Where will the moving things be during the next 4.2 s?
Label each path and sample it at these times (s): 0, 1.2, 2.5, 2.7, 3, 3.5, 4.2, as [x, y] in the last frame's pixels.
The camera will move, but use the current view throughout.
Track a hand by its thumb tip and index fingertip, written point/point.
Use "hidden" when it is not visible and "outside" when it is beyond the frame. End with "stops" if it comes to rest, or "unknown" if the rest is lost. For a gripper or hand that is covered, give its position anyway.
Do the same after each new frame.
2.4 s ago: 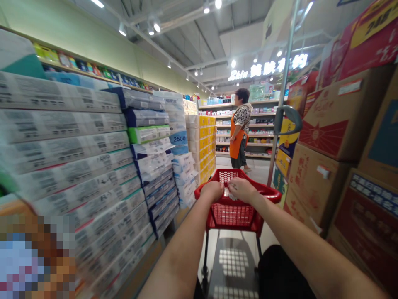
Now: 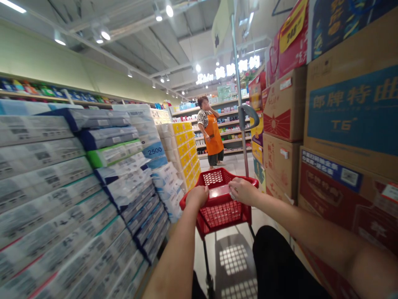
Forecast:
small white wipe: [231, 194] [222, 189] [217, 189] [216, 193] [214, 194] [215, 191] [214, 189]
left hand: [206, 186]/[205, 193] [206, 186]/[205, 193] [206, 186]/[205, 192] [206, 187]/[205, 192] [206, 187]/[205, 192] [207, 187]/[205, 193] [217, 189]/[217, 186]
right hand: [232, 187]/[231, 189] [221, 182]/[223, 186] [216, 184]/[219, 186] [215, 185]/[216, 188] [213, 186]/[215, 189] [215, 185]/[217, 188] [232, 180]/[232, 180]

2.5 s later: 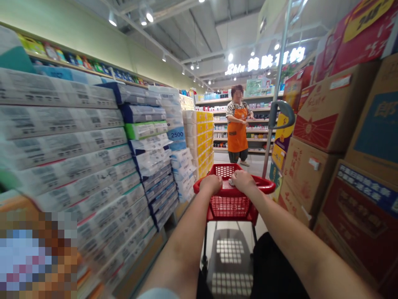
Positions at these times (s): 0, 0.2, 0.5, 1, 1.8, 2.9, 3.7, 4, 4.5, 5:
small white wipe: [231, 183] [229, 186] [228, 186] [229, 184] [229, 182] [243, 182] hidden hidden hidden [239, 182]
left hand: [221, 177]/[218, 182] [221, 177]/[219, 183] [220, 177]/[218, 183] [222, 178]/[218, 184] [232, 182]/[232, 179] [242, 179]/[239, 179] [240, 178]/[238, 180] [239, 179]/[237, 180] [241, 179]/[237, 180] [241, 184]/[240, 180]
right hand: [231, 177]/[233, 181] [230, 178]/[230, 181] [229, 179]/[230, 182] [230, 178]/[232, 181] [248, 178]/[248, 178] unknown

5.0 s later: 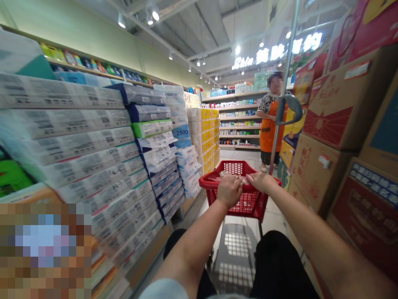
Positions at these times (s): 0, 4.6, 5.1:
small white wipe: [240, 179] [229, 178] [235, 175]
left hand: [242, 181]/[241, 177] [229, 177]/[226, 174] [237, 177]/[234, 177]

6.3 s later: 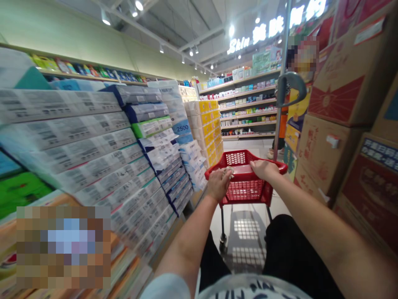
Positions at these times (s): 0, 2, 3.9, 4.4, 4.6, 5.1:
red shopping cart: [245, 179] [240, 180] [231, 186] [235, 184] stops
small white wipe: [229, 173] [228, 172] [218, 178] stops
left hand: [228, 176]/[229, 170] [229, 171]/[228, 170] [217, 175]/[215, 177] [219, 179]/[219, 174] [216, 178]/[217, 177] [218, 176]/[218, 177]

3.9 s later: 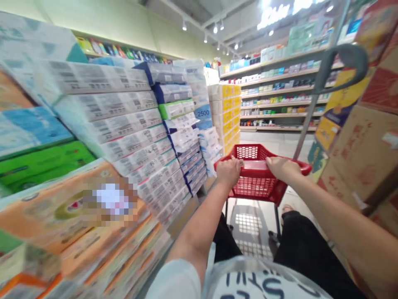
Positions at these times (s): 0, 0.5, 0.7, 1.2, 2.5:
red shopping cart: [255, 174] [259, 173] [259, 173] [260, 173] [265, 173]
small white wipe: [241, 164] [242, 163] [242, 162] [243, 163] [258, 160]
left hand: [241, 161]/[237, 164] [243, 166]/[242, 161] [241, 165]/[240, 163] [243, 163]/[241, 164] [258, 163]/[256, 159]

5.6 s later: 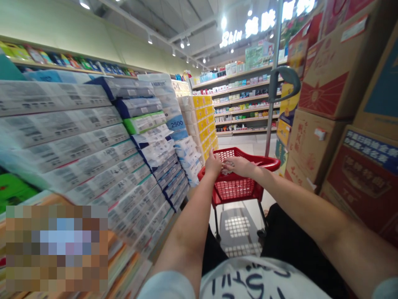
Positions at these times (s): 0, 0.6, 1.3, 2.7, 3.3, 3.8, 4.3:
small white wipe: [226, 169] [233, 165] [229, 167] hidden [231, 171] [231, 166] hidden
left hand: [218, 157]/[219, 152] [223, 160]/[222, 164] [222, 162]/[221, 165] [224, 160]/[223, 164] stops
right hand: [225, 165]/[224, 164] [234, 164]/[235, 165] [232, 164]/[233, 166] unknown

